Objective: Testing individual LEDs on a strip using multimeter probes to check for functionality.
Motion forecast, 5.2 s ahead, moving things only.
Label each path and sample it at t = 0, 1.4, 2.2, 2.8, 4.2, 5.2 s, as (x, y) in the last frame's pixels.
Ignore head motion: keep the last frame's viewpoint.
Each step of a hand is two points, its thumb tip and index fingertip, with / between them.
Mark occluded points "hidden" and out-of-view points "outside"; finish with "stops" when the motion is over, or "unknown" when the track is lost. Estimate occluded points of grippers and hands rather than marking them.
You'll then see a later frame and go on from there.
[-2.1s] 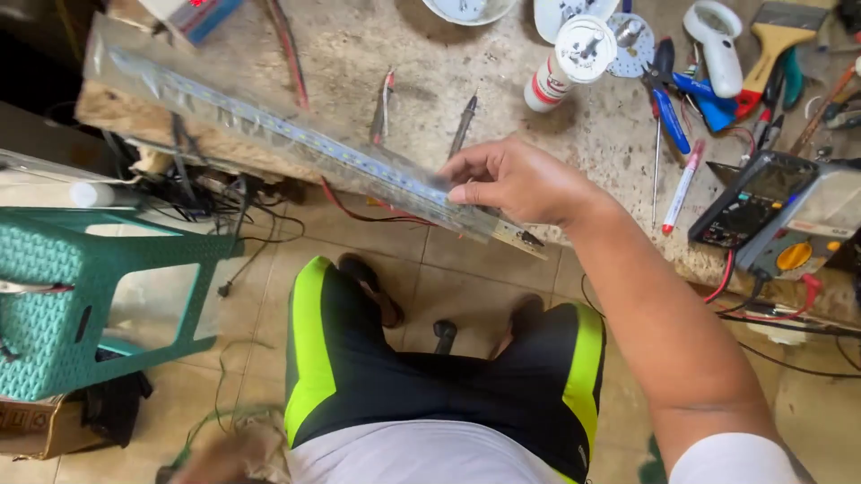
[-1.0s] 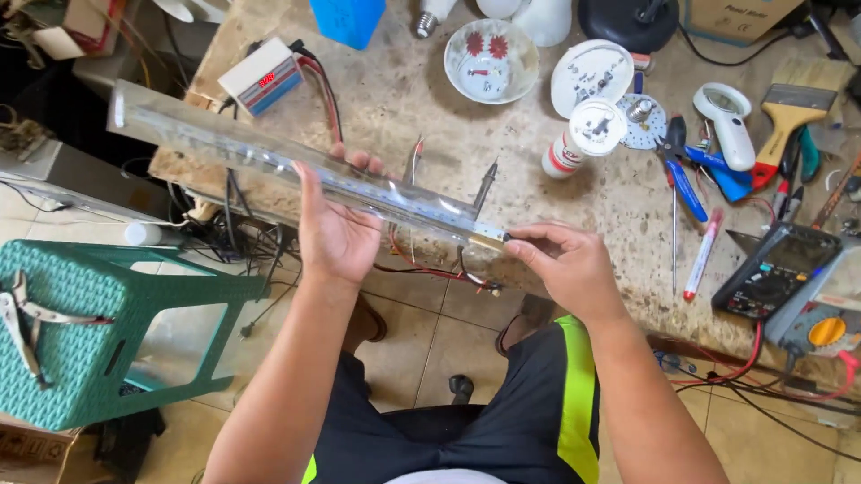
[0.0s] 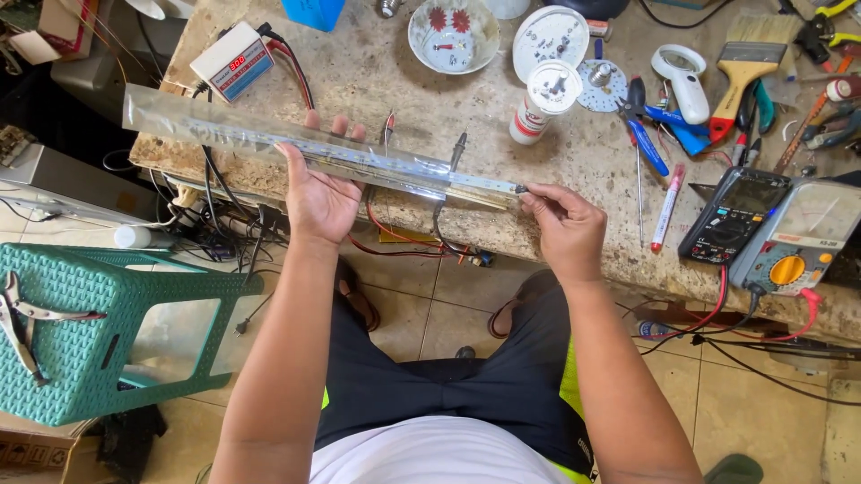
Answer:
clear plastic sleeve of LED strips: (289, 145) (261, 152) (214, 193) (217, 179) outside outside
white LED strip with wire stub: (350, 157) (376, 166) (352, 207) (342, 207) (460, 147) (516, 122)
left hand: (280, 144)/(313, 113) (260, 149)/(284, 111) (366, 208)/(336, 163) (377, 199)/(364, 178) outside (357, 46)/(306, 54)
right hand: (525, 195)/(528, 190) (568, 202)/(577, 198) (519, 243)/(525, 214) (506, 241)/(503, 237) (591, 247)/(581, 239) (611, 249)/(605, 237)

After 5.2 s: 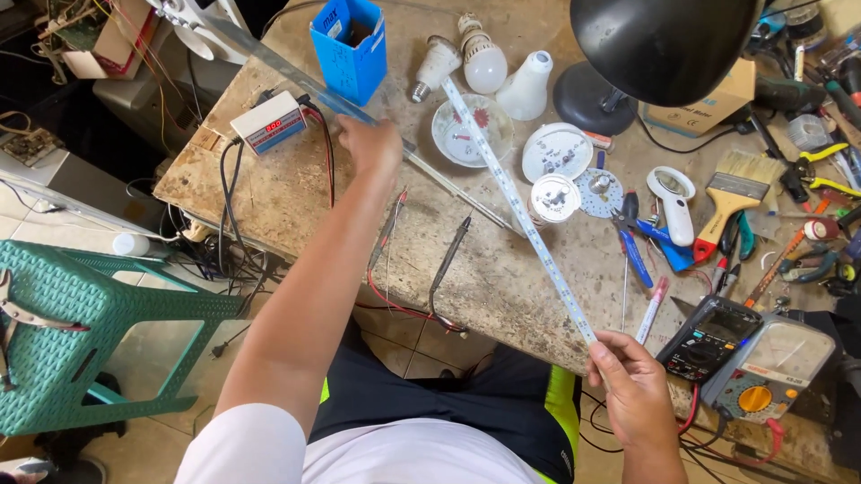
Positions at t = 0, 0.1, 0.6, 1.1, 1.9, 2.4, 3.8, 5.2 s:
clear plastic sleeve of LED strips: (296, 74) (300, 84) (309, 91) stops
white LED strip with wire stub: (519, 212) (518, 205) (450, 228) (443, 230) (441, 236) (437, 241) (476, 292) (397, 273)
thin white LED strip: hidden hidden (389, 152) (384, 160) (391, 167) (390, 173) (478, 286) (551, 355)
left hand: (385, 125)/(338, 122) (398, 137)/(344, 126) (441, 207)/(457, 196) (457, 235)/(455, 199) (470, 273)/(466, 224) (468, 277)/(462, 228) (465, 264)/(466, 263) (377, 236)/(384, 230)
right hand: (593, 349)/(589, 335) (582, 341)/(579, 326) (508, 307)/(521, 288) (523, 309)/(529, 298) (504, 316)/(507, 306) (508, 314)/(504, 309) (495, 286)/(485, 286) (554, 286)/(548, 268)

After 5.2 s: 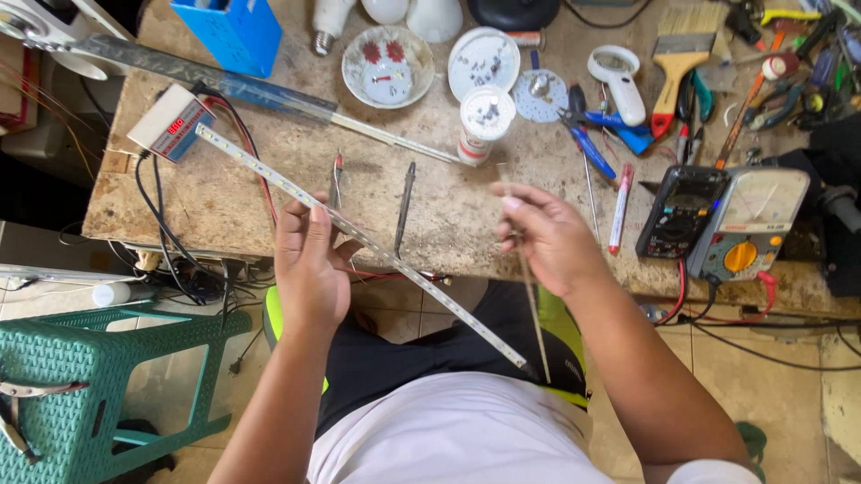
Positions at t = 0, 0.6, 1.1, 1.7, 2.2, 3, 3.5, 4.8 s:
clear plastic sleeve of LED strips: (209, 78) (209, 78) (202, 78) (191, 76) (187, 77) (182, 76) (193, 71) (228, 80)
white LED strip with wire stub: (361, 242) (396, 204) stops
thin white LED strip: (526, 276) (649, 183) (512, 180) (411, 150) (361, 130) (343, 131) (350, 137) (368, 136)
left hand: (315, 209)/(322, 201) (342, 181)/(287, 159) (305, 130)/(332, 113) (306, 138)/(332, 103) (313, 134)/(325, 95) (317, 107)/(321, 108) (335, 109)/(337, 119) (351, 110)/(356, 118)
right hand: (511, 206)/(501, 190) (757, 192)/(780, 184) (624, 228)/(639, 221) (505, 192)/(519, 188) (478, 192)/(482, 180) (459, 184)/(444, 178) (423, 168)/(414, 166) (421, 163)/(422, 151)

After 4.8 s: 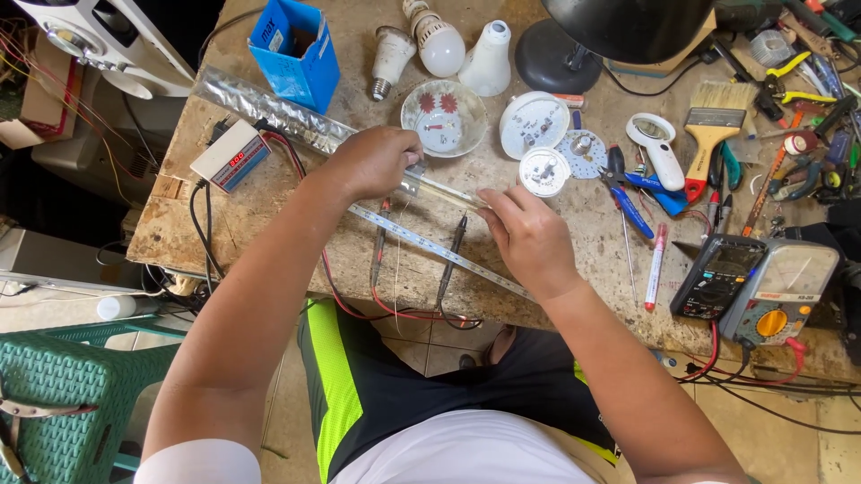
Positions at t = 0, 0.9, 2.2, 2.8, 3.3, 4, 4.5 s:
clear plastic sleeve of LED strips: (303, 124) (317, 134) (320, 142) (307, 123) (294, 125) (320, 134) (320, 134)
white LED strip with wire stub: (437, 249) (437, 249) (437, 249) (437, 249) (457, 258) (494, 284) (542, 263)
thin white LED strip: (430, 186) (451, 189) (453, 200) (446, 175) hidden hidden hidden
left hand: (411, 157)/(413, 163) (435, 204)/(444, 171) (431, 198)/(442, 180) (419, 179)/(427, 152) (417, 172)/(428, 155) (342, 221)/(335, 213) (356, 348)/(332, 325)
right hand: (481, 215)/(481, 203) (502, 217)/(506, 222) (497, 233)/(505, 213) (511, 235)/(517, 206) (481, 264)/(489, 245) (505, 290)/(497, 278) (597, 319)/(599, 295)

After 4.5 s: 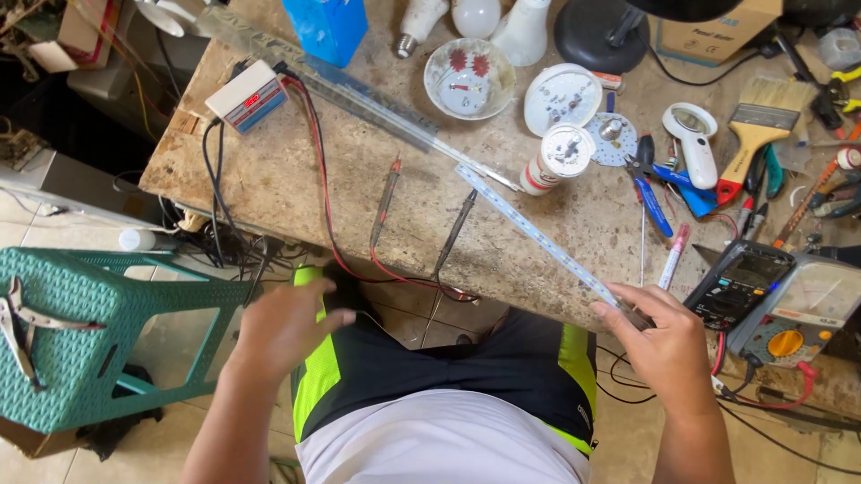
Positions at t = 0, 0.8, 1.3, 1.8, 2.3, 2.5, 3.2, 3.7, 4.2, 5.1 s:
white LED strip with wire stub: (549, 245) (569, 214) (584, 219) (593, 228) (513, 251) (479, 230) (486, 225) (472, 220) (480, 213) (449, 210)
red test probe: (386, 198) (386, 198) (393, 190) (455, 215) (364, 312) (361, 335) (525, 296) (557, 239) (551, 220) (530, 205)
black test probe: (456, 227) (456, 227) (456, 227) (461, 224) (405, 272) (412, 290) (662, 316) (625, 270) (639, 264) (616, 277)
left hand: (350, 304)/(330, 280) (293, 301)/(271, 289) (391, 219)/(374, 193) (465, 245)/(433, 240) (402, 303)/(380, 312) (410, 328)/(373, 342) (484, 310)/(485, 323) (497, 284)/(516, 271) (514, 255)/(517, 234) (516, 234)/(507, 229)
right hand: (598, 311)/(604, 286) (624, 290)/(636, 270) (634, 292)/(646, 268) (635, 291)/(646, 271) (527, 264)/(527, 245) (496, 251)/(504, 231) (631, 331)/(625, 320) (593, 273)/(604, 271) (605, 262)/(615, 257) (593, 262)/(599, 255)

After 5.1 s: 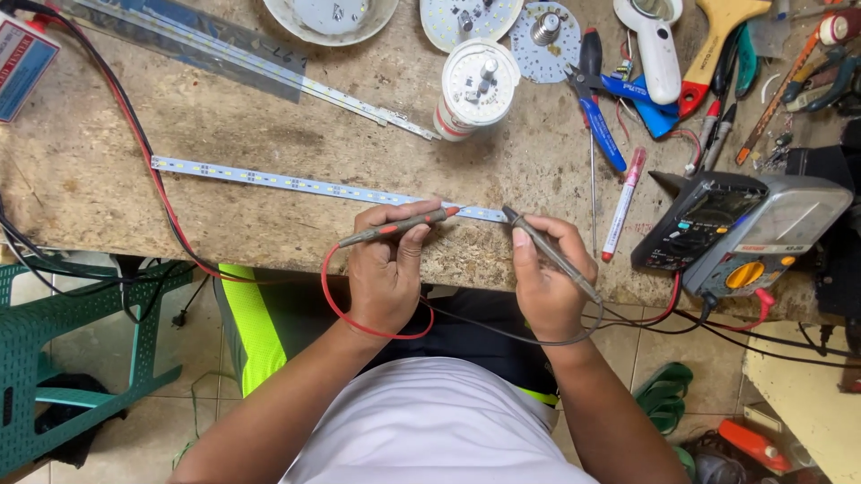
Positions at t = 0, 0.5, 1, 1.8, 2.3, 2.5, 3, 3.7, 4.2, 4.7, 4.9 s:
red test probe: (401, 226) (413, 222) (414, 219) (419, 218) (416, 219) (421, 219) (422, 215) (414, 220) stops
left hand: (419, 221)/(408, 214) (429, 220)/(417, 214) (440, 217)/(428, 210) (449, 219)/(435, 212) (443, 216)/(436, 211) (444, 218)/(441, 212) (441, 222)/(445, 216) (446, 219)/(436, 212) (435, 218)/(420, 213) stops
right hand: (522, 232)/(529, 221) (516, 235)/(519, 230) (514, 234)/(518, 231) (514, 235)/(517, 232) (515, 238)/(518, 233) (515, 236)/(517, 229) (517, 237)/(518, 227) (516, 234)/(517, 229) (507, 232)/(510, 223) stops

